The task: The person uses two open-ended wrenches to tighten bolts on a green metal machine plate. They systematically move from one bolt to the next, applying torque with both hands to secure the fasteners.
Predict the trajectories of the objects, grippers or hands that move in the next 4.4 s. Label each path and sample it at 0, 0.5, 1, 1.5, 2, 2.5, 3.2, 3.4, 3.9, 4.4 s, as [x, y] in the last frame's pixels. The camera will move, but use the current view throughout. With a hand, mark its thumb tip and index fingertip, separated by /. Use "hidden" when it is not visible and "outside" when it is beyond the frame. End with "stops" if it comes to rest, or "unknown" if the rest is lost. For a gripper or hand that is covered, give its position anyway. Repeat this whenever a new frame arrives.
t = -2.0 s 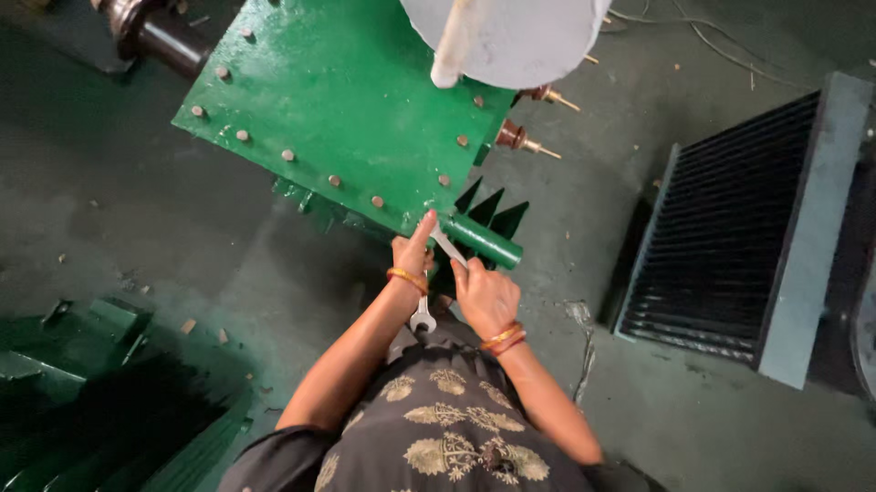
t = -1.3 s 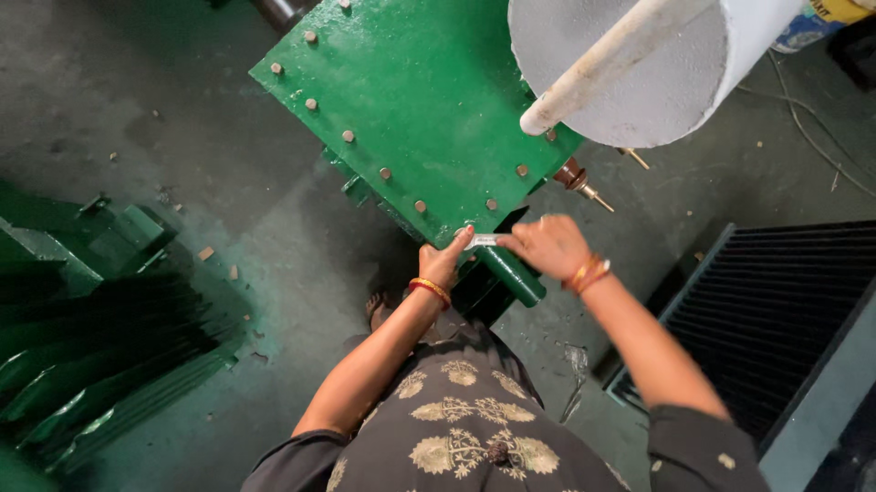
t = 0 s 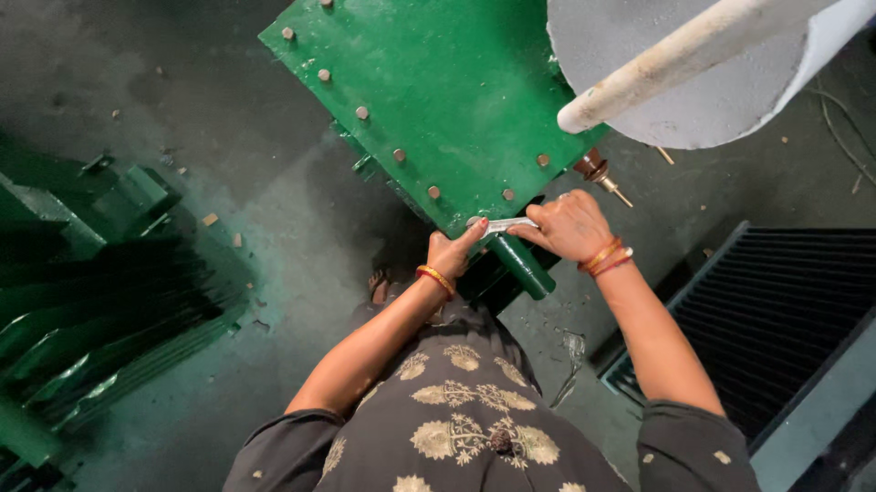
large silver open-ended wrench: [526, 223] [536, 223] [536, 257] [528, 238] [530, 245] [547, 249] [534, 221] [537, 216] [519, 261] [535, 223]
left hand: [481, 222]/[481, 226] [487, 200]/[481, 220] [463, 202]/[479, 226] [485, 219]/[484, 218] [488, 203]/[486, 217] [458, 205]/[484, 225] [487, 209]/[488, 216] [491, 202]/[489, 218] [477, 205]/[487, 226] [488, 227]/[486, 237]
right hand: [509, 232]/[545, 227] [496, 233]/[536, 236] [523, 256]/[550, 277] [508, 240]/[540, 241] [498, 239]/[531, 253] [526, 251]/[557, 263] [505, 228]/[541, 231] [503, 221]/[538, 222] [507, 260]/[524, 281] [512, 234]/[547, 230]

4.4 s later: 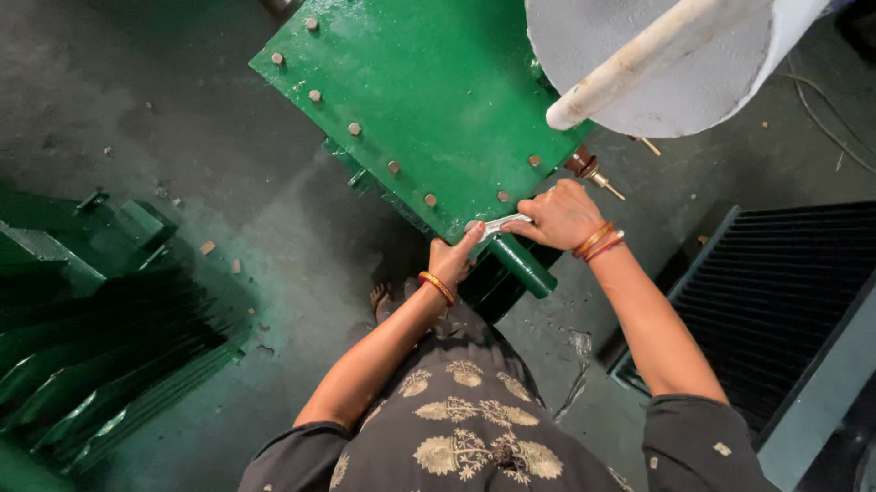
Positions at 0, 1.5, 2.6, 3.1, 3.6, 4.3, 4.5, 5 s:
large silver open-ended wrench: [526, 219] [527, 234] [537, 241] [531, 224] [531, 214] [508, 258] [551, 257] [499, 290]
left hand: [480, 226]/[478, 237] [481, 226]/[482, 232] [489, 228]/[489, 231] [483, 223]/[484, 233] [478, 202]/[479, 226] [479, 203]/[478, 217] [449, 204]/[483, 223] [459, 216]/[487, 233]
right hand: [504, 231]/[538, 225] [501, 238]/[537, 234] [512, 245]/[546, 254] [501, 233]/[536, 231] [490, 228]/[529, 232] [496, 261]/[514, 273] [540, 260]/[544, 274] [500, 305]/[487, 296]

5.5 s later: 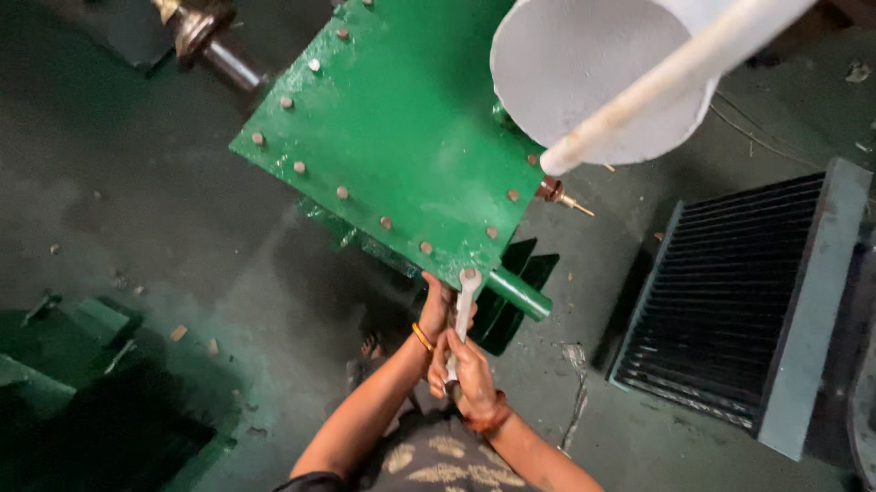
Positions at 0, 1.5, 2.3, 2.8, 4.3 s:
large silver open-ended wrench: [460, 325] [503, 331] [449, 350] [418, 347] [457, 346]
left hand: [421, 265]/[480, 275] [416, 292]/[458, 312] [387, 308]/[426, 301] [402, 322]/[431, 319] [414, 297]/[458, 303]
right hand: [456, 329]/[443, 348] [513, 333]/[532, 371] [441, 353]/[446, 397] [401, 344]/[383, 368] [460, 347]/[454, 386]

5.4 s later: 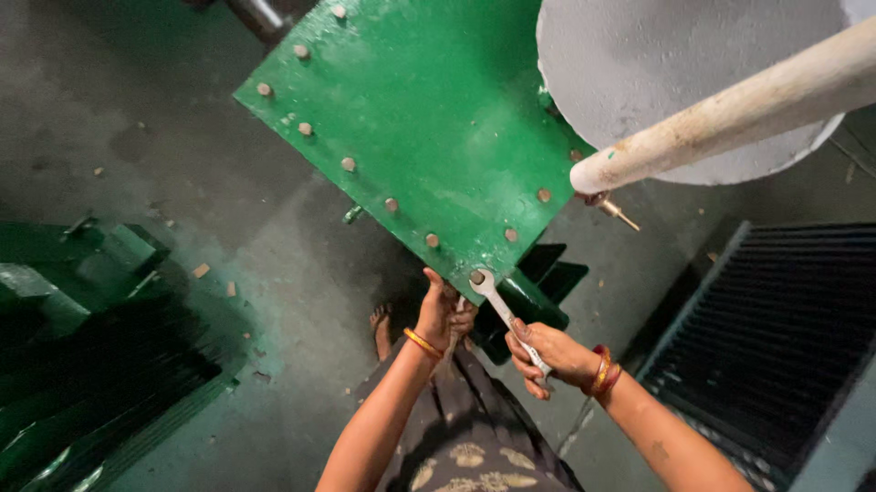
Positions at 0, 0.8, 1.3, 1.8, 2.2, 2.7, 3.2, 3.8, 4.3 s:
large silver open-ended wrench: [512, 324] [476, 321] [461, 325] [454, 323] [509, 317] [489, 327] [464, 332] [457, 333] [487, 327]
small silver open-ended wrench: [454, 331] hidden hidden hidden [453, 326] [450, 332] hidden hidden [452, 294]
left hand: [426, 269]/[475, 287] [419, 259]/[474, 270] [435, 259]/[486, 262] [430, 258]/[486, 250] [420, 261]/[476, 272] [420, 268]/[475, 270] [423, 261]/[475, 275] [439, 273]/[477, 286] [457, 277]/[472, 276]
right hand: [516, 322]/[528, 358] [475, 330]/[474, 357] [457, 329]/[440, 367] [451, 325]/[435, 362] [518, 315]/[528, 355] [493, 327]/[495, 363] [469, 330]/[458, 370] [457, 339]/[432, 372] [494, 341]/[477, 352]

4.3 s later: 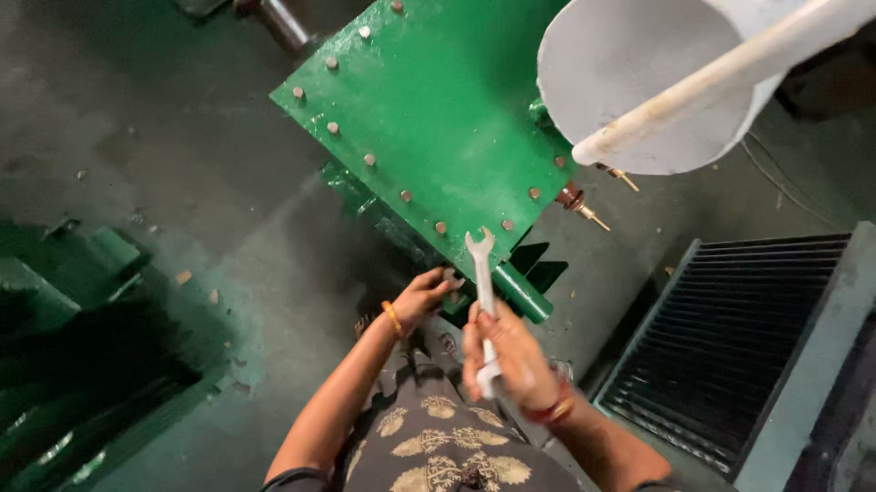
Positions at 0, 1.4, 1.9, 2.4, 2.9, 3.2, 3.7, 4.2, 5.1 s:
large silver open-ended wrench: [486, 307] [491, 260] [413, 293] [459, 203] [466, 315] [401, 250] [502, 265] [397, 255] [417, 289]
small silver open-ended wrench: [446, 291] [403, 288] [393, 291] [397, 292] [401, 295] [391, 300] [400, 288] [403, 286] [390, 288]
left hand: [451, 275]/[464, 275] [422, 243]/[434, 253] [403, 219]/[432, 240] [397, 217]/[436, 249] [403, 222]/[444, 265] [409, 226]/[443, 261] [406, 218]/[442, 253] [400, 217]/[437, 251] [392, 211]/[426, 240]
right hand: [493, 318]/[477, 330] [481, 279]/[497, 262] [373, 335]/[370, 322] [433, 145]/[443, 148] [458, 356]/[468, 333] [350, 251]/[359, 245] [526, 255]/[543, 263] [338, 259]/[332, 242] [383, 329]/[389, 316]

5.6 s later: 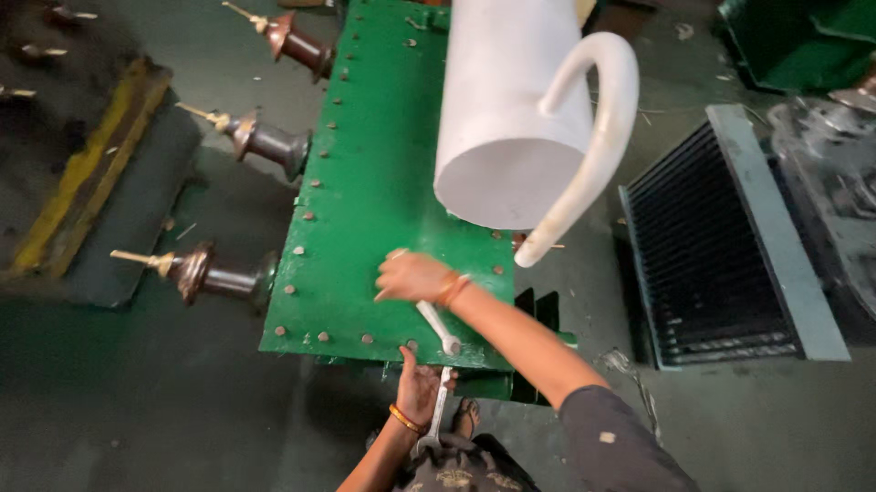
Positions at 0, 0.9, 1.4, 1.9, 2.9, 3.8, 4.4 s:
large silver open-ended wrench: [428, 313] [472, 415] [484, 399] [467, 314] [496, 350] [492, 331] [487, 328]
small silver open-ended wrench: [439, 406] [443, 421] [436, 423] [435, 417] [432, 406] [429, 428] [422, 408]
left hand: [400, 343]/[448, 347] [405, 357]/[456, 364] [416, 354]/[453, 363] [436, 361]/[431, 370] [431, 332]/[438, 359] [438, 363]/[446, 391] [433, 333]/[438, 357]
right hand: [379, 302]/[390, 289] [461, 421]/[457, 437] [486, 425]/[483, 427] [474, 309]/[480, 305] [496, 348]/[517, 360] [491, 336]/[513, 319] [488, 325]/[504, 318]

